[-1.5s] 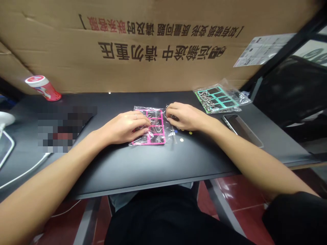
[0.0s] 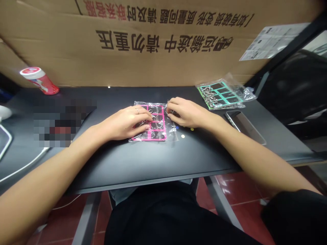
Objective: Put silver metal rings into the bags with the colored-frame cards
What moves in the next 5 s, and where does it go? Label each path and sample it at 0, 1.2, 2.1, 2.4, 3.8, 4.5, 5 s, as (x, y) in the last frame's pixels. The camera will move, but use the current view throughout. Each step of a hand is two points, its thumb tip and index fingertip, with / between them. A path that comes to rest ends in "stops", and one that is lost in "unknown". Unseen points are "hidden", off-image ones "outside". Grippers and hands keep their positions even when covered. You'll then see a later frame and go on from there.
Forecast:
left hand: (149, 128)/(154, 123) (150, 128)/(155, 124) (150, 128)/(156, 124) (151, 129)/(156, 124) (150, 129)/(155, 125) (148, 121)/(148, 121) (146, 119)/(147, 119)
right hand: (170, 115)/(169, 116) (170, 115)/(169, 116) (170, 115)/(169, 116) (171, 115)/(169, 116) (170, 119)/(165, 117) (172, 113)/(167, 116) (166, 124)/(162, 123)

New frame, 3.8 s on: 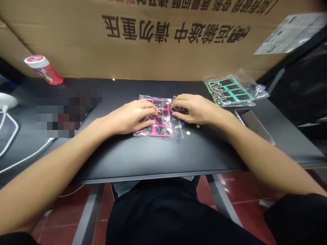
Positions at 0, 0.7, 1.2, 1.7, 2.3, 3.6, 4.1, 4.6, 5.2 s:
left hand: (155, 123)/(160, 120) (152, 116)/(153, 116) (151, 113)/(152, 113) (151, 114)/(152, 113) (151, 114)/(152, 113) (153, 117)/(153, 117) stops
right hand: (175, 114)/(170, 112) (178, 108)/(172, 111) (172, 119)/(168, 117) (181, 117)/(178, 107) (186, 108)/(180, 110) (179, 107)/(177, 108) (184, 115)/(181, 110) (187, 110)/(184, 111) (186, 116)/(185, 110)

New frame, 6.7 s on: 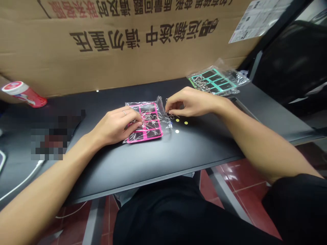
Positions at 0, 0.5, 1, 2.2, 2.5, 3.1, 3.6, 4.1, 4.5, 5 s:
round silver metal ring: (172, 116) (172, 117) (170, 120) (174, 138) stops
twisted silver metal ring: hidden hidden hidden (167, 103) (168, 104) (170, 106) (171, 106) (172, 109) (172, 108) (169, 108)
right hand: (173, 114)/(169, 117) (172, 115)/(169, 118) (169, 120)/(169, 120) (161, 131)/(148, 133) (167, 108)/(161, 100) (175, 106)/(169, 107) (176, 107)/(171, 106) (178, 109)/(178, 109) (178, 109)/(178, 109) (172, 110)/(174, 109)

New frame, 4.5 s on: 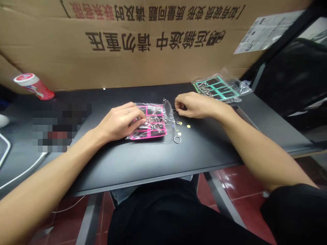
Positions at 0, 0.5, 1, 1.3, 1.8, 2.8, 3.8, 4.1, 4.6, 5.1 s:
twisted silver metal ring: (176, 110) (174, 111) (175, 113) (174, 113) (176, 102) (174, 105) (161, 118) hidden hidden hidden
right hand: (182, 112)/(181, 112) (175, 112)/(177, 111) (179, 116)/(183, 115) (180, 118)/(183, 116) (181, 106)/(182, 105) (180, 108)/(181, 106) (167, 126)/(160, 123) (170, 121)/(170, 125) (173, 109)/(169, 111) (168, 117)/(160, 119)

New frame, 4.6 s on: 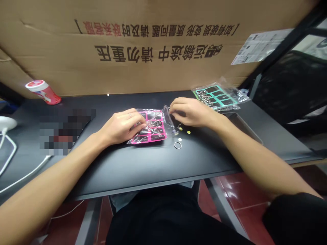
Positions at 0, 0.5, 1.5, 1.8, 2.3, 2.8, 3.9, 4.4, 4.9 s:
right hand: (174, 115)/(170, 117) (170, 123)/(162, 125) (174, 114)/(169, 116) (166, 130)/(156, 130) (167, 130)/(158, 131) (169, 128)/(170, 130) (166, 128)/(153, 127) (165, 129)/(153, 127) (165, 129)/(154, 129)

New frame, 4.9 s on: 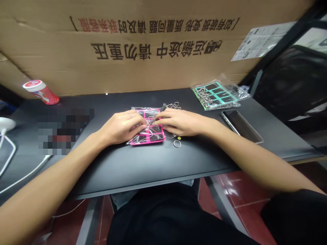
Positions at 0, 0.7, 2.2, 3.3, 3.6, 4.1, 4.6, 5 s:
right hand: (164, 128)/(153, 128) (164, 128)/(154, 128) (164, 129)/(154, 127) (166, 127)/(158, 130) (165, 127)/(161, 128) (171, 121)/(169, 123) (165, 126)/(163, 124) (165, 124)/(168, 124)

